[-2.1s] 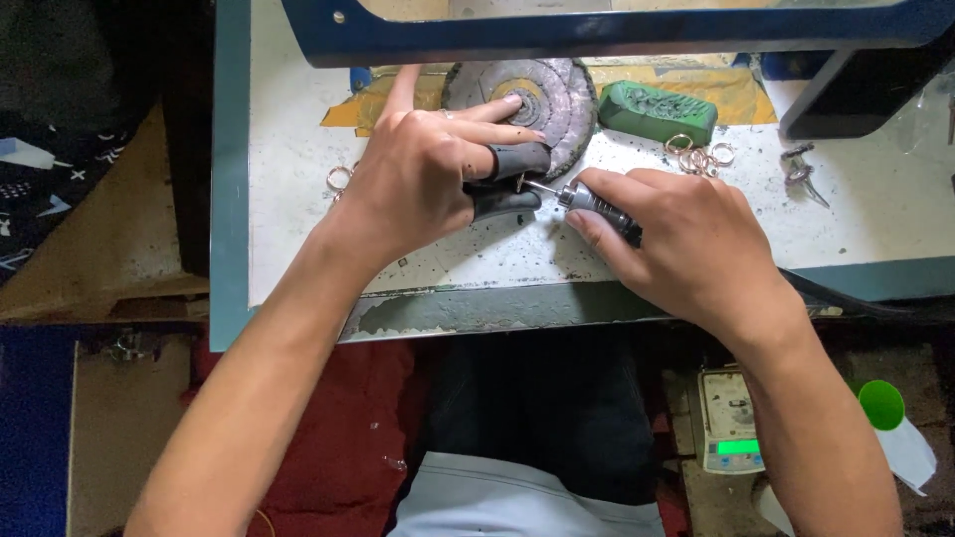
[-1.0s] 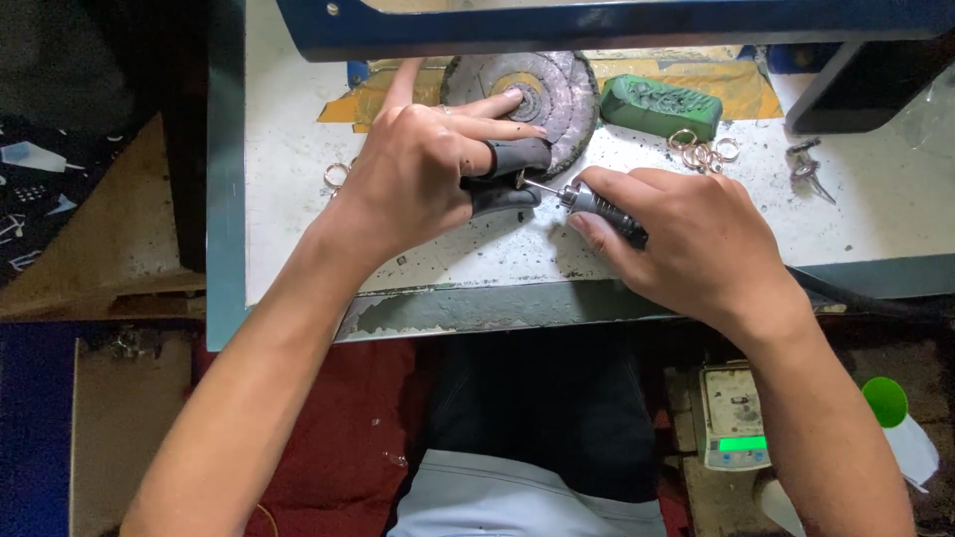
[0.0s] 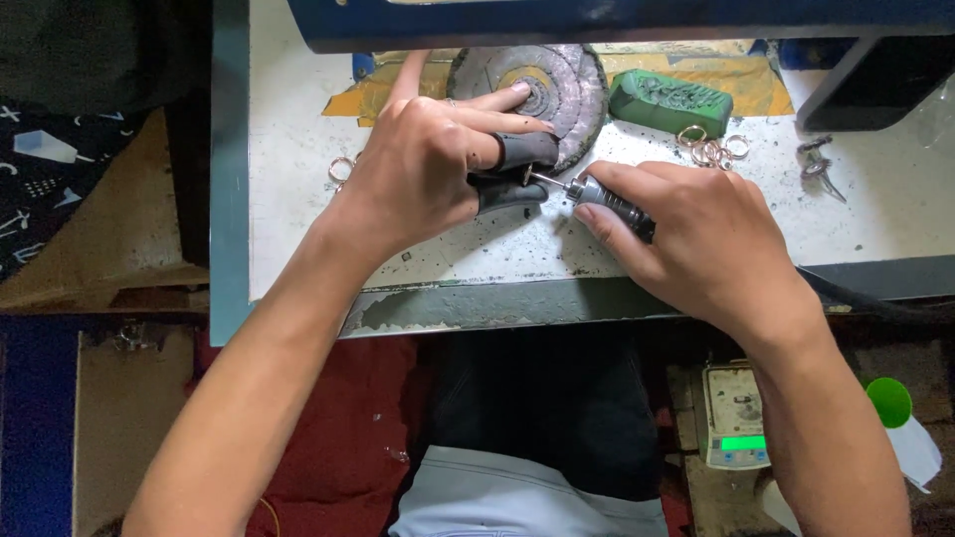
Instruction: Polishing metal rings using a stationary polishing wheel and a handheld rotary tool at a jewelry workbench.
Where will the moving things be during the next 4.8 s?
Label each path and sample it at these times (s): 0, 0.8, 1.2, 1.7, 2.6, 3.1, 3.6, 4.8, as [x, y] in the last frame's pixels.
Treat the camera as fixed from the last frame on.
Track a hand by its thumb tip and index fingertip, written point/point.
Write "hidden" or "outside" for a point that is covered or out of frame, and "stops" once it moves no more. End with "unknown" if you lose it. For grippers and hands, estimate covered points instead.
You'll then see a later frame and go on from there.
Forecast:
handheld rotary tool: [604, 200] [614, 206] [669, 206] [658, 206] [654, 211] [657, 206] [681, 200] [715, 133]
rose gold ring: [528, 175] [525, 175] [526, 180] [529, 183] [534, 182] [457, 166] [451, 164] hidden
left hand: [492, 182]/[523, 180] [489, 177]/[530, 176] [522, 161]/[524, 187] [551, 162]/[535, 192] [518, 140]/[469, 207] [439, 180]/[421, 207] [390, 228]/[351, 196] [502, 221]/[454, 200]
right hand: [589, 213]/[590, 177] [599, 225]/[602, 173] [651, 222]/[660, 172] [642, 222]/[654, 172] [639, 228]/[653, 183] [643, 223]/[654, 179] [663, 225]/[680, 161] [695, 151]/[708, 98]

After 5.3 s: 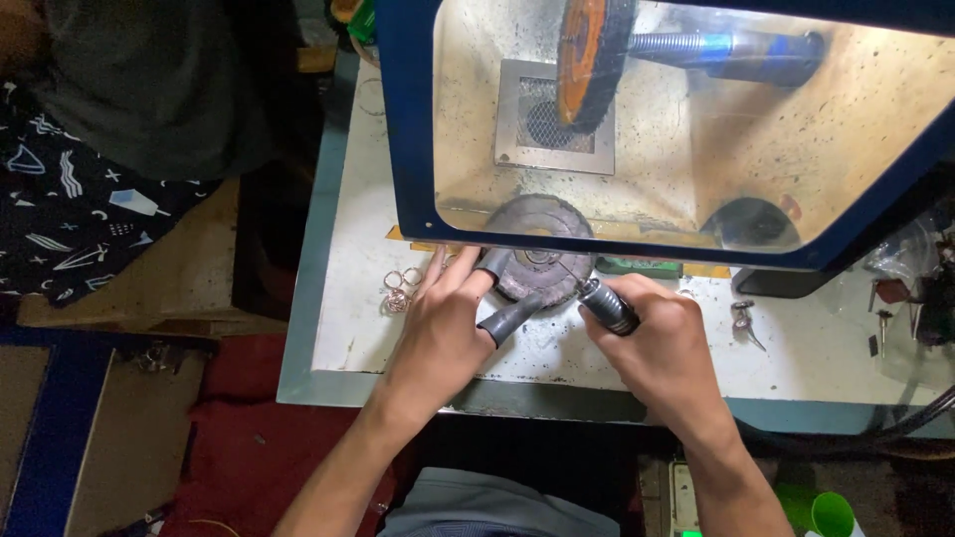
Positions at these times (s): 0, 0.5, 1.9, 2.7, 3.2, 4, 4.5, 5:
handheld rotary tool: [604, 304] [563, 279] [696, 315] [633, 340] [589, 328] stops
left hand: [493, 331]/[503, 279] [510, 327]/[525, 305] [504, 308]/[527, 308] [506, 295]/[517, 305] [538, 315]/[541, 302] [534, 316]/[542, 298] [538, 315]/[543, 304] [545, 316]/[552, 301]
right hand: [585, 316]/[585, 286] [542, 302]/[566, 277] [683, 315]/[699, 301] [607, 351]/[616, 309] [581, 338]/[586, 305] stops

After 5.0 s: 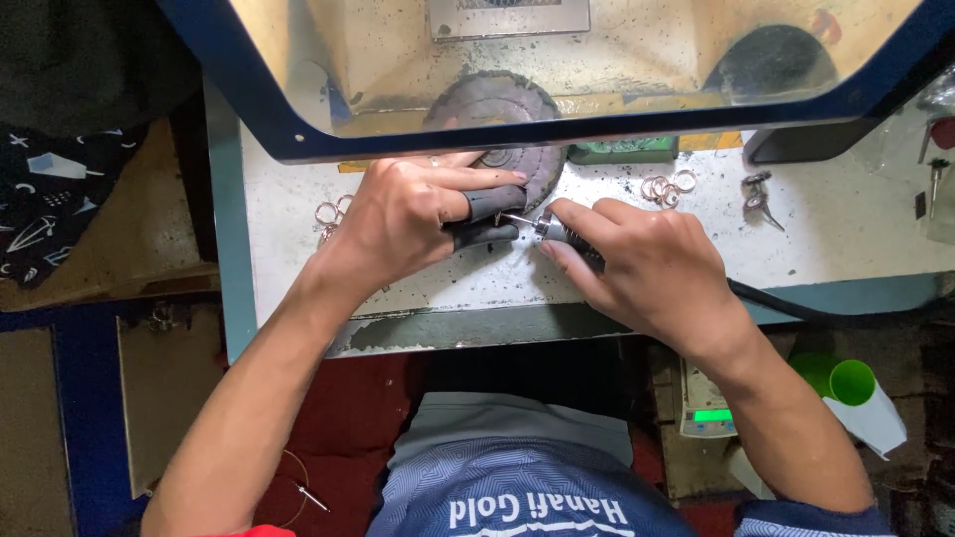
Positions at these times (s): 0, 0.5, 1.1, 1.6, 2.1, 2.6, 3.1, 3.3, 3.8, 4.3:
left hand: [507, 229]/[513, 209] [496, 214]/[512, 197] [487, 215]/[515, 199] [458, 209]/[494, 211] [468, 208]/[498, 207] [453, 207]/[494, 209] [452, 209]/[500, 208] [449, 206]/[497, 210] [460, 205]/[497, 211] [452, 205]/[495, 212]

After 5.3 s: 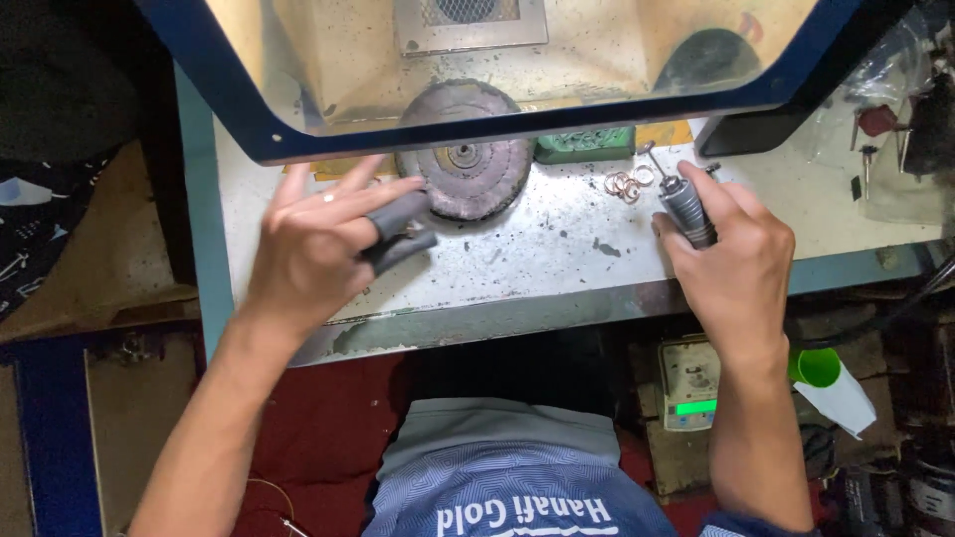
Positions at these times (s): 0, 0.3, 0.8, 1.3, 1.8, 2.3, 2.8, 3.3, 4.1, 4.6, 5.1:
handheld rotary tool: [685, 207] [651, 193] [628, 210] [491, 193] [498, 198] [653, 198] [649, 195] [544, 248] [529, 244] stops
left hand: [416, 223]/[414, 204] [394, 258]/[371, 219] [385, 258]/[368, 273] [419, 247]/[433, 252] [446, 237]/[460, 239] [417, 234]/[426, 271] [418, 232]/[422, 268] [426, 229]/[415, 262] [442, 218]/[460, 232] [422, 215]/[452, 236] [422, 223]/[434, 250]
right hand: [660, 215]/[684, 166] [629, 205]/[650, 152] [603, 209]/[618, 173] [476, 214]/[489, 142] [478, 227]/[501, 139] [632, 197]/[659, 171] [630, 194]/[649, 171] [530, 263]/[535, 220] [516, 257]/[529, 220] [519, 259]/[529, 214] [524, 260]/[526, 216]

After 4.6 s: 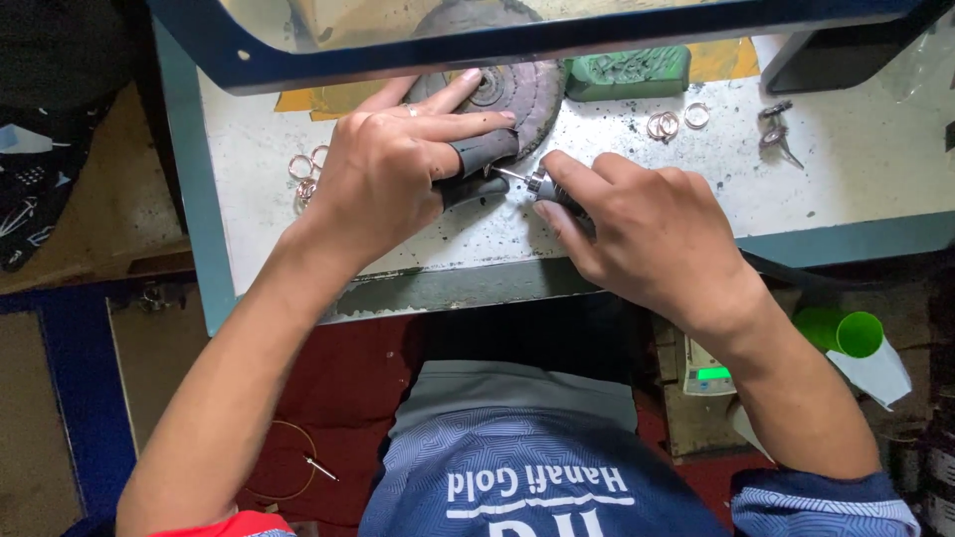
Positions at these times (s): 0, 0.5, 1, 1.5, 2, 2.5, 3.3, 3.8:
left hand: [432, 160]/[467, 185] [432, 169]/[446, 202] [431, 169]/[451, 195] [432, 164]/[459, 191] [432, 171]/[463, 185] [433, 173]/[467, 183] [436, 167]/[471, 178] [444, 168]/[476, 174]

